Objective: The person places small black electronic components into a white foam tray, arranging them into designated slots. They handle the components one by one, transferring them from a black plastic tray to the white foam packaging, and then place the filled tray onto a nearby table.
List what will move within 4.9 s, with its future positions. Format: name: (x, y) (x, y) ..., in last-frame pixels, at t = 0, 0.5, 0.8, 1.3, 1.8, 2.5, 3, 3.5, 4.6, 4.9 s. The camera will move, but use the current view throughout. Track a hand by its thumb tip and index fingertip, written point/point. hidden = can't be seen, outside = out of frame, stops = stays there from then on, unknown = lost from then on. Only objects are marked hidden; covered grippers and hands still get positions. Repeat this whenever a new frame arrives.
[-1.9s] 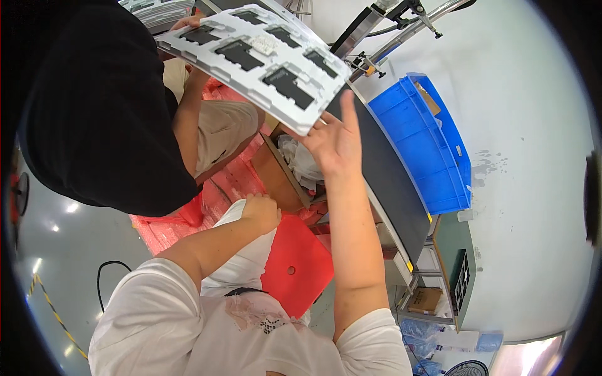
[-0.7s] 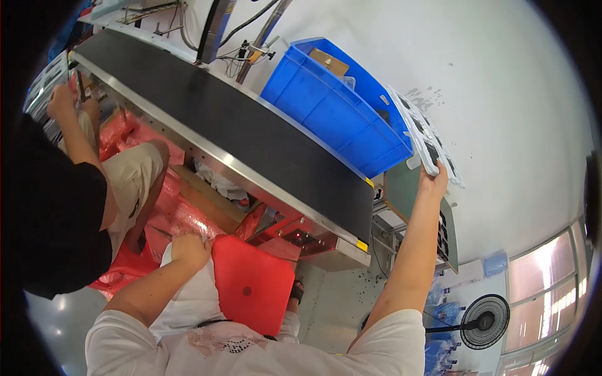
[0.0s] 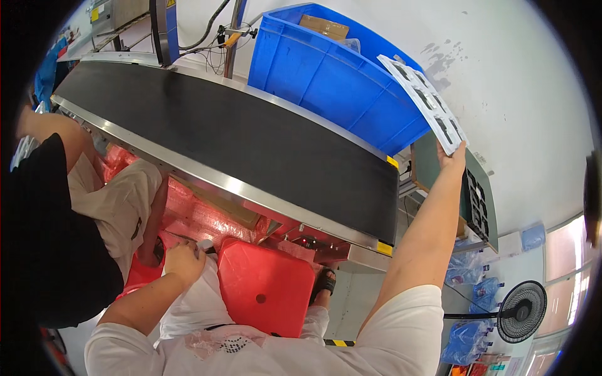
stack of black L-shaped components: hidden hidden hidden (38, 215) (38, 215) (38, 215) (38, 215) (204, 121) (202, 126) (195, 103)
left hand: (201, 252)/(194, 251) (205, 249)/(197, 250) (209, 252)/(200, 249) (211, 255)/(202, 251) (213, 255)/(204, 252) (293, 252)/(270, 233) (277, 240)/(270, 239) (264, 220)/(256, 226) (281, 224)/(271, 229) (280, 226)/(271, 230)
right hand: (464, 142)/(456, 136) (462, 187)/(440, 182) (294, 321)/(302, 297) (273, 330)/(296, 305) (272, 330)/(296, 305) (275, 334)/(300, 309) (257, 287)/(253, 282) (278, 113)/(279, 95) (283, 113)/(289, 104) (252, 88)/(259, 75)

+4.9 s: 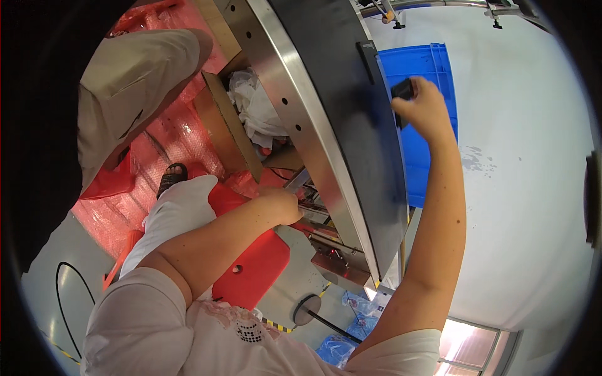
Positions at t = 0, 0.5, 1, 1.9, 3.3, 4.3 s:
stack of black L-shaped components: (402, 96) (386, 107) (390, 55) (389, 90) (398, 75) (421, 176)
right hand: (400, 100)/(408, 93) (390, 112)/(392, 100) (384, 57)/(397, 52) (386, 96)/(400, 85) (391, 77)/(403, 72) (419, 175)/(418, 165)

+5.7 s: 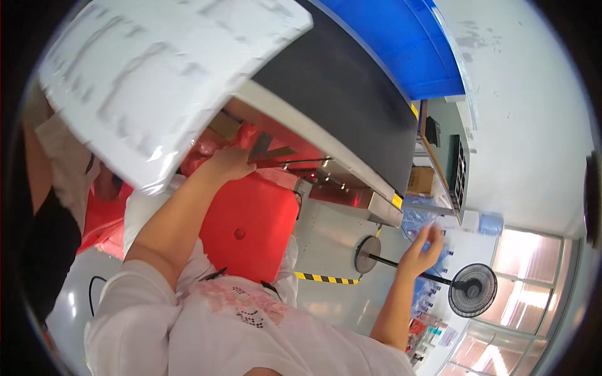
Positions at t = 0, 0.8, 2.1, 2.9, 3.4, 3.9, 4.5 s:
white six-slot tray: (169, 75) (260, 55) (224, 182) (242, 199) (240, 205) (240, 207) (247, 227)
left hand: (250, 167)/(242, 162) (216, 237)/(212, 227) (153, 254)/(157, 222) (183, 218)/(180, 198) (182, 235)/(172, 210) (184, 248)/(181, 238) (196, 201)/(190, 191)
right hand: (424, 229)/(433, 225) (318, 167)/(303, 140) (283, 291)/(274, 266) (269, 262)/(273, 263) (265, 261)/(274, 265) (264, 263)/(277, 263) (360, 64)/(363, 76)

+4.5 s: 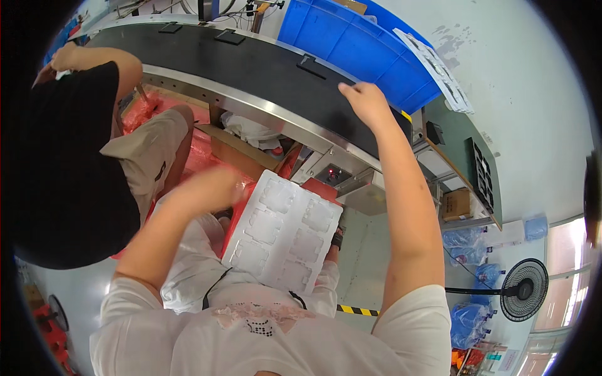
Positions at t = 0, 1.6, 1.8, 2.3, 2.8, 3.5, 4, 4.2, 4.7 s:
black L-shaped component: (312, 66) (311, 214) (316, 214) stops
black L-shaped component: (229, 37) (271, 195) (279, 197) stops
black L-shaped component: hidden hidden hidden hidden hidden hidden hidden (310, 169) (267, 227)
left hand: (241, 195)/(237, 192) (279, 185)/(278, 181) (282, 189)/(283, 182) (273, 203)/(263, 176) (276, 168)/(275, 159) (314, 67)/(325, 66) (346, 92)/(340, 84) (318, 147)/(314, 144) (271, 217)/(271, 213)
right hand: (341, 85)/(351, 95) (316, 218)/(318, 204) (311, 228)/(314, 216) (316, 234)/(311, 223) (388, 104)/(388, 104) (400, 97)/(401, 95) (312, 249)/(309, 240) (313, 245)/(312, 241) (317, 237)/(317, 232)

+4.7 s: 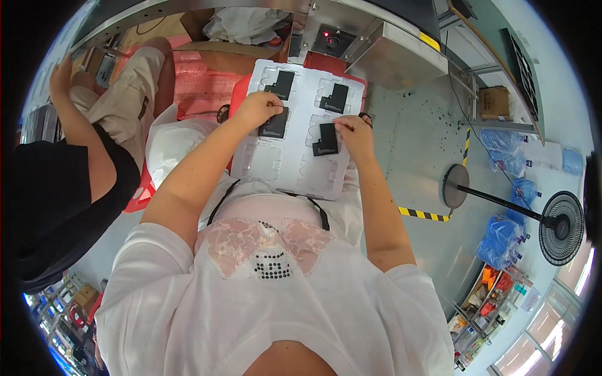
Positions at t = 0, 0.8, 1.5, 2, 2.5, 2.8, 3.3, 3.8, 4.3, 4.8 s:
white six-slot tray: hidden (83, 38) (83, 38) (83, 38) (83, 38) (83, 38) (83, 38) (362, 20) (356, 43) (275, 29)
black L-shaped component: (326, 140) (330, 141) (330, 134) (326, 136) (326, 136) (326, 136) (326, 136) (339, 132) (332, 132) (336, 124)
black L-shaped component: hidden hidden outside (423, 103) (322, 176) (322, 175) (316, 181) stops
left hand: (279, 112)/(279, 107) (313, 154)/(324, 140) (316, 153)/(330, 146) outside unknown
right hand: (338, 126)/(337, 121) (392, 79)/(393, 75) outside (435, 109)/(436, 86) (328, 173)/(330, 157) (324, 189)/(321, 168) (327, 173)/(331, 162) (334, 133)/(348, 136) (330, 142)/(345, 133) (305, 129)/(312, 121)

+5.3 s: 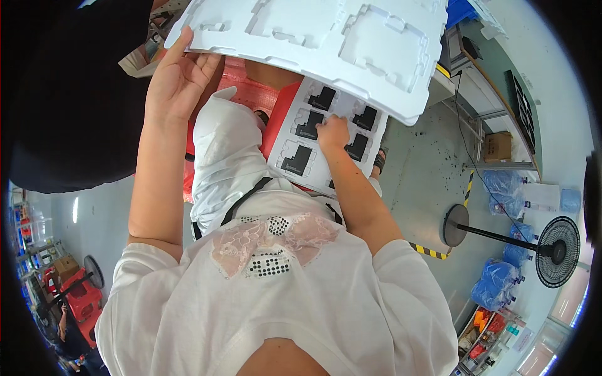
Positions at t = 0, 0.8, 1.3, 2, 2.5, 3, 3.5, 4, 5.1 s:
white six-slot tray: (310, 38) (319, 142) (327, 143) (329, 136) stops
black L-shaped component: hidden hidden outside (410, 18) (437, 41) (317, 99) (318, 94) (320, 92) hidden
left hand: (185, 32)/(199, 29) (243, 79)/(252, 91) (286, 128)/(273, 108) (286, 127)/(282, 99) (358, 101)/(364, 82) (283, 151)/(281, 124) (313, 123)/(320, 104) (346, 133)/(350, 114) (346, 146)/(344, 124)
right hand: (319, 126)/(324, 123) (408, 140)/(379, 131) (477, 58)/(470, 65) (428, 26)/(439, 27) (452, 47)/(455, 40) (320, 91)/(318, 83) (375, 167)/(379, 158) (395, 242)/(393, 241) (386, 128)/(388, 126)

